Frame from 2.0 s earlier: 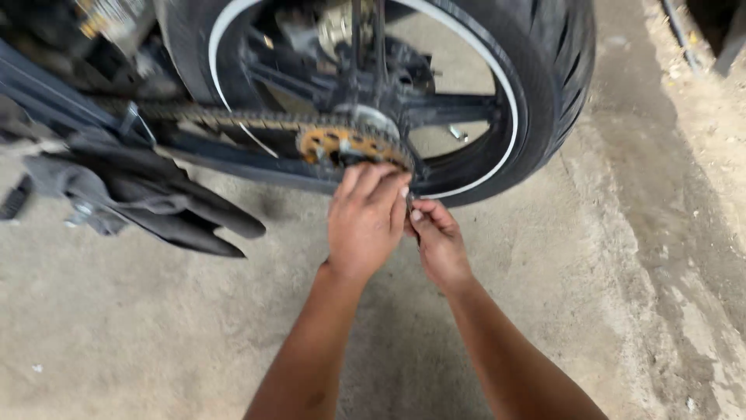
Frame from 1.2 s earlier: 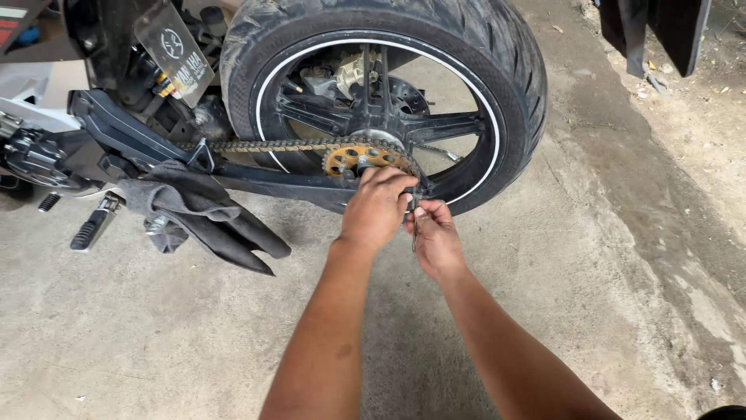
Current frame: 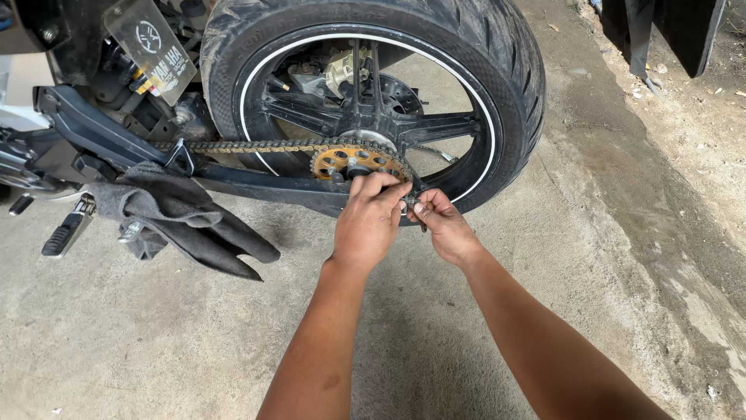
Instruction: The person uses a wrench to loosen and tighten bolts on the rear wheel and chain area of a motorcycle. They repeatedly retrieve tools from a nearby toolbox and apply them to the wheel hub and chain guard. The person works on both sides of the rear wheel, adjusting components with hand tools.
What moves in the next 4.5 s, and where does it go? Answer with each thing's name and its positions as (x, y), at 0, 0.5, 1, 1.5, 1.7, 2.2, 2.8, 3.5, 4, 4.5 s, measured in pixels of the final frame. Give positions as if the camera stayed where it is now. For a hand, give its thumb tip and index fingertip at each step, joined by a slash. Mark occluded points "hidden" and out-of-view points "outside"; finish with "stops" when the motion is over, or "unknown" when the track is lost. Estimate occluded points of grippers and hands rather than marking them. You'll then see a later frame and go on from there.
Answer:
small silver wrench: (418, 215) (413, 225) (433, 176) (428, 167) (429, 167) (421, 193) (425, 181) (389, 232) (413, 224) (405, 217)
left hand: (401, 205)/(410, 187) (406, 196)/(409, 180) (403, 195)/(409, 181) (404, 201)/(406, 184) (399, 199)/(401, 183) (400, 201)/(404, 185) (317, 176)/(313, 178) (222, 144)/(216, 180) (224, 135)/(204, 158) (222, 134)/(222, 164)
right hand: (415, 206)/(414, 206) (417, 204)/(414, 207) (424, 182)/(415, 181) (424, 159)/(445, 144) (423, 161)/(452, 140) (422, 185)/(415, 184) (428, 175)/(425, 199) (384, 246)/(380, 252) (416, 231)/(394, 239) (410, 225)/(391, 233)

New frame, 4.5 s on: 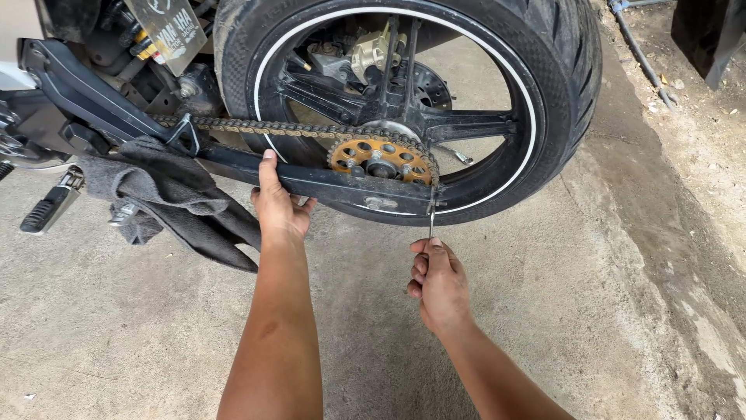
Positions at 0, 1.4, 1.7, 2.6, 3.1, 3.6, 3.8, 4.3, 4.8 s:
small silver wrench: (430, 236) (423, 231) (406, 239) (413, 238) (424, 214) (420, 205) (416, 224) (411, 233) (409, 238)
left hand: (270, 154)/(267, 181) (259, 160)/(281, 167) (263, 158)/(283, 171) (260, 156)/(283, 164) (265, 156)/(284, 168) (265, 156)/(284, 168) (263, 154)/(283, 165) (251, 156)/(277, 168) (260, 162)/(285, 173)
right hand: (434, 244)/(416, 250) (420, 238)/(415, 244) (401, 239)/(390, 248) (411, 245)/(406, 248) (417, 227)/(412, 224) (418, 215)/(414, 221) (415, 225)/(404, 232) (409, 223)/(398, 240) (409, 230)/(396, 245)

